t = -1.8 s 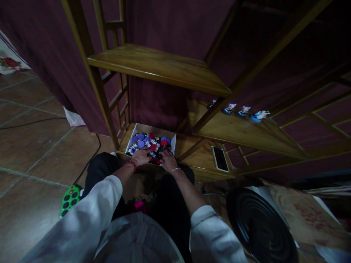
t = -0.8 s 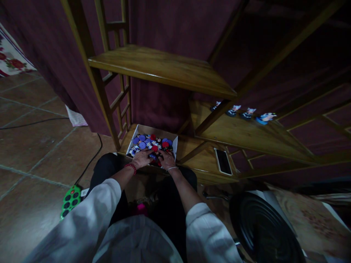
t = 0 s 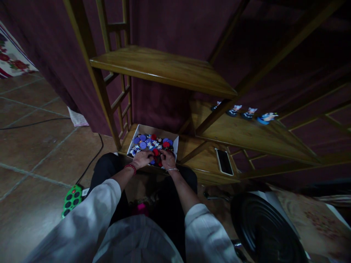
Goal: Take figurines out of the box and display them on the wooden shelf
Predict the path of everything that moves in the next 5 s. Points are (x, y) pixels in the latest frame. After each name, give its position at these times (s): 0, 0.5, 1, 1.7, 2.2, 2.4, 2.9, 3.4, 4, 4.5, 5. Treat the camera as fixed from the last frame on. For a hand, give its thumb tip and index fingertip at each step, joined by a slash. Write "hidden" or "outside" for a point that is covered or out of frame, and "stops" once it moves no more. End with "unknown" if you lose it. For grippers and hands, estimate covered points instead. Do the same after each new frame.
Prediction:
left hand: (153, 157)/(155, 156) (153, 158)/(155, 149) (152, 158)/(154, 153) (152, 158)/(155, 153) (153, 158)/(155, 151) (153, 157)/(155, 151) (147, 150)/(145, 143) (150, 147)/(146, 141) (151, 148)/(148, 142) (151, 149)/(150, 144) (150, 151)/(149, 145)

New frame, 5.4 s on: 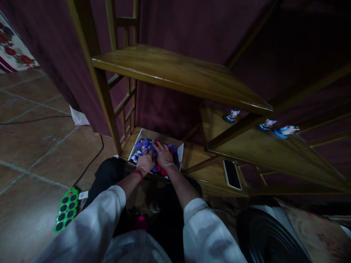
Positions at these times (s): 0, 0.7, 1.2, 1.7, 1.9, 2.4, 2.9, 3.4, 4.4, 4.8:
right hand: (161, 155)/(153, 145) (162, 151)/(158, 146) (163, 154)/(160, 147) (164, 157)/(160, 151) (164, 159)/(160, 153) (165, 160)/(160, 155) (165, 160)/(160, 154) (165, 159)/(160, 155) (157, 168)/(156, 162) (157, 170)/(155, 167)

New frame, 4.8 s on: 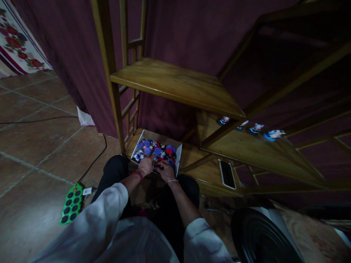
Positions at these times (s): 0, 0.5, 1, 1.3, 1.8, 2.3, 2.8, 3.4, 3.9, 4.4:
right hand: (157, 168)/(155, 165) (157, 168)/(157, 166) (158, 167)/(156, 164) (156, 169)/(156, 166) (163, 164)/(163, 161) (164, 166)/(160, 166) (162, 166)/(162, 159) (164, 166)/(162, 159) (160, 162)/(160, 157) (158, 161)/(159, 154)

